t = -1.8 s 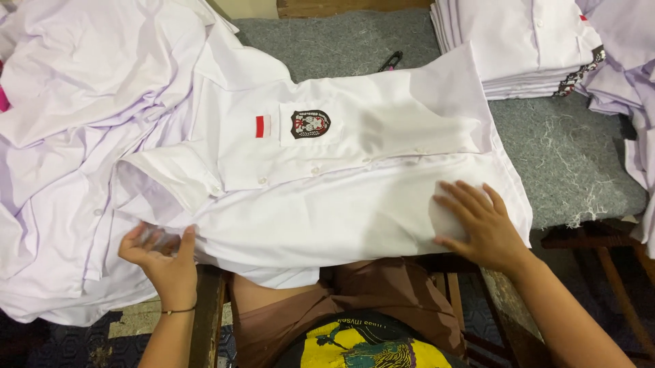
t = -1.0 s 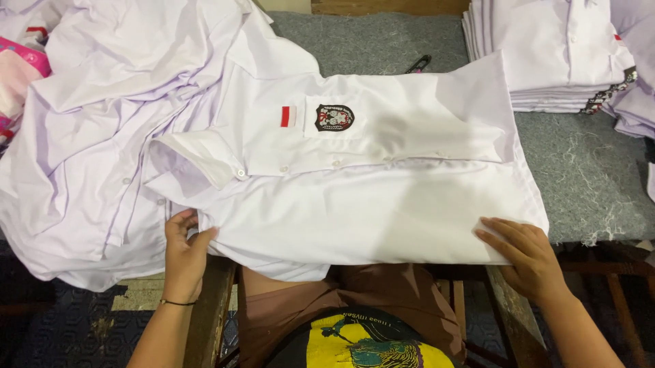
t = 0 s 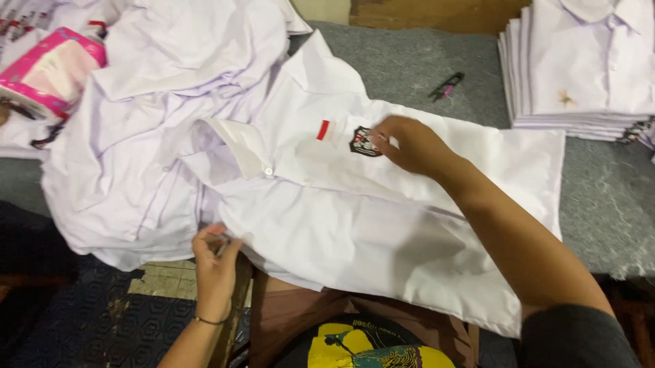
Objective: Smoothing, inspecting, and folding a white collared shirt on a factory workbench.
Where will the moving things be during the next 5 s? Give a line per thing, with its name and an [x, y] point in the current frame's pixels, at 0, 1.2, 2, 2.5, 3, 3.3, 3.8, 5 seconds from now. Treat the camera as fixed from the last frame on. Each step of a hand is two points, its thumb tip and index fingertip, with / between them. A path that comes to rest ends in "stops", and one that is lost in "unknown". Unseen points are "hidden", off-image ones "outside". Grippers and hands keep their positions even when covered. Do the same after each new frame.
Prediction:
white collared shirt with pocket badge: [353, 199] [336, 196] [331, 188] [323, 187] [327, 186] [327, 187] [350, 212] [378, 225]
left hand: [239, 240]/[222, 229] [224, 196]/[211, 182] [213, 191]/[208, 178] [210, 189]/[207, 177] [213, 189]/[210, 177] [209, 192]/[204, 174] [207, 185]/[221, 177] [332, 120]/[324, 126]
right hand: [373, 136]/[379, 150] [285, 79]/[281, 66] [292, 37]/[288, 44] [280, 54]/[275, 55] [261, 88]/[266, 83] [289, 121]/[297, 105] [427, 210]/[422, 212] [481, 152]/[497, 171]

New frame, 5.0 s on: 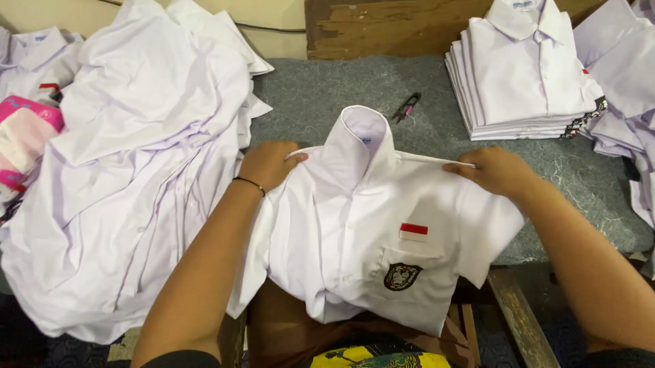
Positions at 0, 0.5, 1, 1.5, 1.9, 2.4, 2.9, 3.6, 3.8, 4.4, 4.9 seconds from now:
white collared shirt with pocket badge: [363, 250] [371, 234] [368, 225] [367, 216] [367, 219] [367, 220] [366, 223] [365, 224] [366, 222] stops
left hand: [304, 156]/[297, 162] [307, 153]/[301, 136] [351, 116]/[356, 105] [334, 129]/[347, 115] [349, 127]/[352, 128] [342, 133]/[347, 129] [335, 138]/[340, 140] [328, 138]/[333, 135] [325, 133]/[332, 132] [331, 132]/[343, 114] [368, 134]/[369, 135]
right hand: [446, 168]/[463, 182] [441, 140]/[452, 149] [368, 117]/[365, 129] [384, 136]/[398, 136] [383, 130]/[382, 124] [387, 145]/[391, 148] [386, 146]/[391, 150] [389, 147]/[393, 154] [389, 141]/[391, 145] [388, 131]/[387, 141] [387, 136]/[386, 148]

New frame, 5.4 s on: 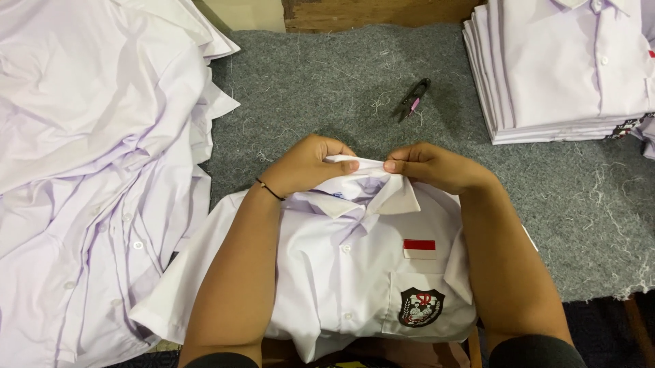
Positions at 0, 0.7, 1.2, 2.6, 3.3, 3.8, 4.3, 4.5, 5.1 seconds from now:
left hand: [355, 167]/[359, 167] [362, 165]/[365, 152] [355, 153]/[354, 151] [354, 151]/[359, 148] [353, 149]/[358, 143] [353, 148]/[355, 145] [358, 148]/[360, 144] [351, 149]/[364, 143] [372, 171]/[369, 138]
right hand: [384, 166]/[387, 186] [387, 146]/[381, 161] [387, 151]/[381, 166] [387, 176]/[378, 176] [377, 176]/[375, 178] [376, 190]/[374, 195] [381, 155]/[376, 157] [387, 153]/[380, 156] [380, 142]/[382, 147]

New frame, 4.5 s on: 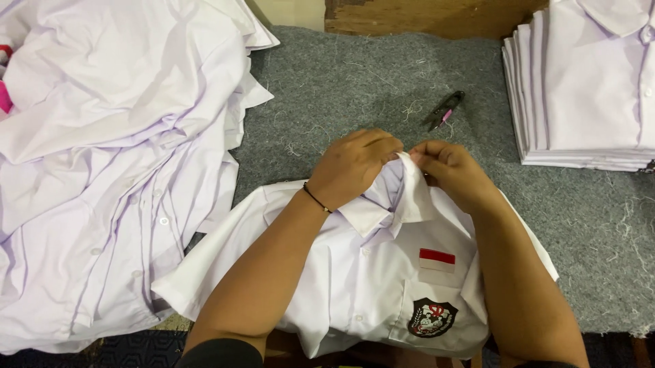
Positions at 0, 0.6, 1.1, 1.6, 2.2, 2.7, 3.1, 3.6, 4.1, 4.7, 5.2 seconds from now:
left hand: [386, 151]/[399, 147] [405, 176]/[407, 143] [394, 165]/[390, 151] [382, 157]/[383, 158] [400, 161]/[403, 151] [393, 155]/[400, 154] [397, 157]/[401, 155] [400, 164]/[405, 140] [421, 205]/[399, 190] [408, 201]/[392, 196] [397, 168]/[401, 172]
right hand: [417, 160]/[410, 162] [414, 148]/[415, 153] [398, 183]/[409, 153] [418, 174]/[424, 167] [410, 171]/[422, 169] [409, 170]/[416, 172] [410, 169]/[416, 173] [415, 157]/[423, 163] stops

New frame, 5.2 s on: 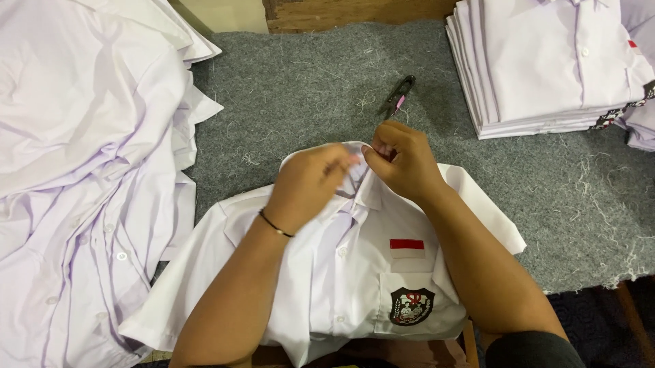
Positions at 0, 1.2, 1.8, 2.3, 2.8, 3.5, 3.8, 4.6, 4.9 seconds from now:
left hand: [346, 166]/[351, 170] [309, 130]/[315, 144] [300, 142]/[304, 131] [300, 141]/[312, 140] [294, 135]/[299, 110] [312, 153]/[320, 143] [314, 166]/[323, 162] [338, 174]/[334, 154] [324, 159]/[327, 148]
right hand: [370, 149]/[378, 155] [358, 163]/[350, 144] [360, 155]/[362, 152] [365, 152]/[367, 150] [370, 148]/[375, 148] [347, 180]/[345, 152] [340, 173]/[341, 168] [345, 158]/[346, 162] [346, 155]/[345, 159]

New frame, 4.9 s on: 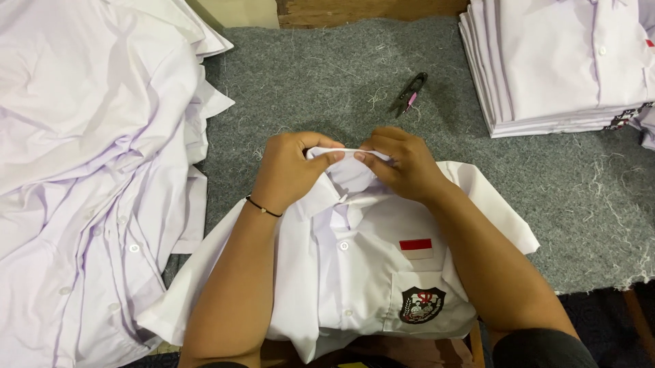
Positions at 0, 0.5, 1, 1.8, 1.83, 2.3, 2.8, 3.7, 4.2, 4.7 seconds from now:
left hand: [338, 154]/[340, 144] [339, 153]/[341, 148] [333, 150]/[336, 146] [318, 146]/[330, 131] [316, 148]/[330, 131] [287, 150]/[326, 142] [295, 157]/[306, 166] [306, 161]/[319, 170] [302, 155]/[314, 144] [223, 256]/[210, 225]
right hand: [360, 151]/[359, 155] [348, 157]/[350, 148] [391, 109]/[388, 119] [361, 143]/[366, 143] [361, 144]/[366, 143] [362, 144]/[367, 140] [314, 196]/[327, 191] [329, 187]/[338, 189] [347, 170]/[356, 181] [457, 224]/[488, 189]

